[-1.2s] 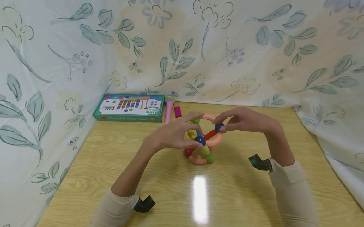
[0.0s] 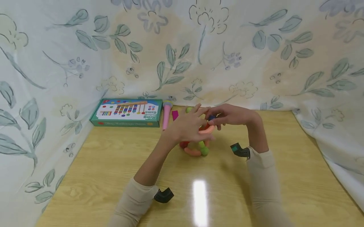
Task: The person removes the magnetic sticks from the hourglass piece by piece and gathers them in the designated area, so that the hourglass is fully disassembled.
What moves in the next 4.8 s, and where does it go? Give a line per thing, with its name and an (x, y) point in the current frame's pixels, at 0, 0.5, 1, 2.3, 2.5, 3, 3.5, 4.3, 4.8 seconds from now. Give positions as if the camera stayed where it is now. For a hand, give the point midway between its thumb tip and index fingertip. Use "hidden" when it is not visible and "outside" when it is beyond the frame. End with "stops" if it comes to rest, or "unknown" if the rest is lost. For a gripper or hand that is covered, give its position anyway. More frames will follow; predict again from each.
dark blue magnetic ball: (212, 119) (213, 119) (214, 119) (218, 123) (218, 122) (219, 121) (219, 120) (220, 117) (230, 104)
right hand: (209, 124) (209, 122) (209, 121) (213, 122) (215, 121) (218, 122) (217, 126) (216, 125) (225, 107)

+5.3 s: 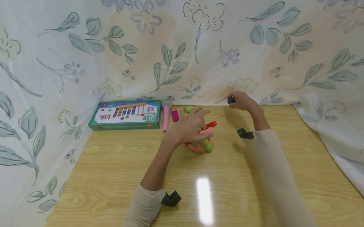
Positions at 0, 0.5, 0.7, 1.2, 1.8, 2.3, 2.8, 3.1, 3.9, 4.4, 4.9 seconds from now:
dark blue magnetic ball: (231, 100) (229, 102) (229, 104) (230, 105) (229, 106) stops
curved pink magnetic stick: hidden hidden hidden hidden hidden hidden hidden (200, 114) (199, 115) (201, 116) (208, 108)
curved pink magnetic stick: (207, 131) (207, 131) (207, 131) (207, 131) (207, 131) (207, 131) (207, 131) (195, 169) stops
left hand: (208, 135) (208, 136) (208, 135) (208, 136) (208, 136) (209, 136) (209, 133) (205, 118) (196, 110) (197, 115) (196, 115)
right hand: (230, 102) (230, 103) (230, 105) (231, 104) (230, 105) (225, 102) (210, 113) (204, 117) (201, 119) (202, 119) (210, 111)

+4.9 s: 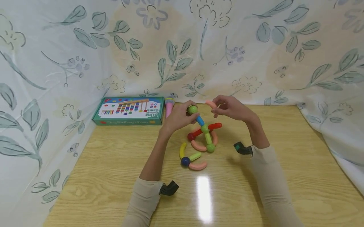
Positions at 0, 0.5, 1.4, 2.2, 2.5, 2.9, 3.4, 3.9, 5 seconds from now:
curved pink magnetic stick: (212, 105) (233, 105) (232, 118) stops
green magnetic ball: (192, 110) (193, 109) (191, 112) (191, 113) (191, 113) (191, 112) (187, 105) (200, 96) (241, 106)
left hand: (200, 112) (201, 112) (204, 124) (209, 127) (209, 126) (208, 125) (209, 124) (210, 126) (207, 127)
right hand: (214, 109) (236, 111) (237, 124) (231, 120) (221, 111) (193, 114) (187, 110) (199, 99) (243, 106)

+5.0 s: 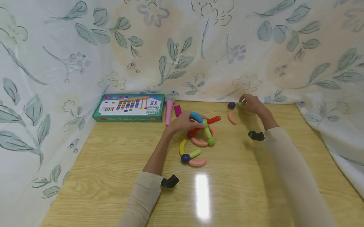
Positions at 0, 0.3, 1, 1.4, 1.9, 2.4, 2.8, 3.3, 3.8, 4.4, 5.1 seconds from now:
curved pink magnetic stick: (197, 163) (197, 163) (197, 163) (197, 163) (197, 163) (200, 161) (199, 162) (202, 171) (222, 157) (239, 112) (233, 116)
left hand: (207, 125) (207, 125) (206, 125) (188, 137) (194, 159) stops
right hand: (242, 104) (240, 105) (241, 104) (244, 111) (212, 158) (201, 162) (200, 163) (205, 171) (228, 158) (243, 119) (237, 122)

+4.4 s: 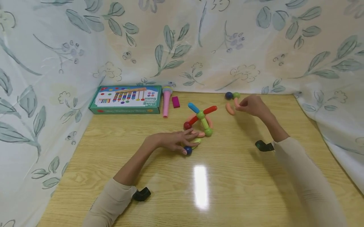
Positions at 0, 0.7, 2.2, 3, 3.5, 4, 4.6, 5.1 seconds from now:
dark blue magnetic ball: (188, 150) (187, 150) (184, 141) (186, 140) (186, 140) (186, 142) stops
curved pink magnetic stick: (237, 103) (231, 107) stops
curved yellow magnetic stick: hidden hidden (198, 143) (196, 139) (203, 142) (220, 141) (243, 103) (236, 108)
straight light green magnetic stick: (196, 141) (196, 141) (189, 152) (191, 150) (190, 151) (190, 152) (193, 153) (194, 153)
left hand: (194, 149) (194, 149) (190, 148) (195, 141) (193, 144) (192, 145) stops
right hand: (241, 110) (235, 113) (199, 146) (205, 144) (214, 146) (229, 141) (250, 105) (241, 110)

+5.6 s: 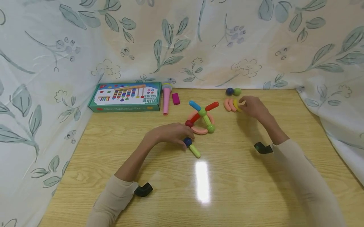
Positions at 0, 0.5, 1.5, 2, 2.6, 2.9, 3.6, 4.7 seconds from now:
dark blue magnetic ball: (188, 142) (195, 136) (226, 74) (226, 89) (226, 91) stops
straight light green magnetic stick: (195, 151) (204, 145) (236, 116) (236, 124) (235, 123) (236, 125) (233, 123) (233, 124)
left hand: (191, 146) (201, 139) (228, 78) (225, 90) (225, 91) (227, 80) (184, 87) (205, 116)
right hand: (241, 105) (221, 133) (240, 123) (238, 126) (237, 126) (237, 124) (237, 126) (211, 111)

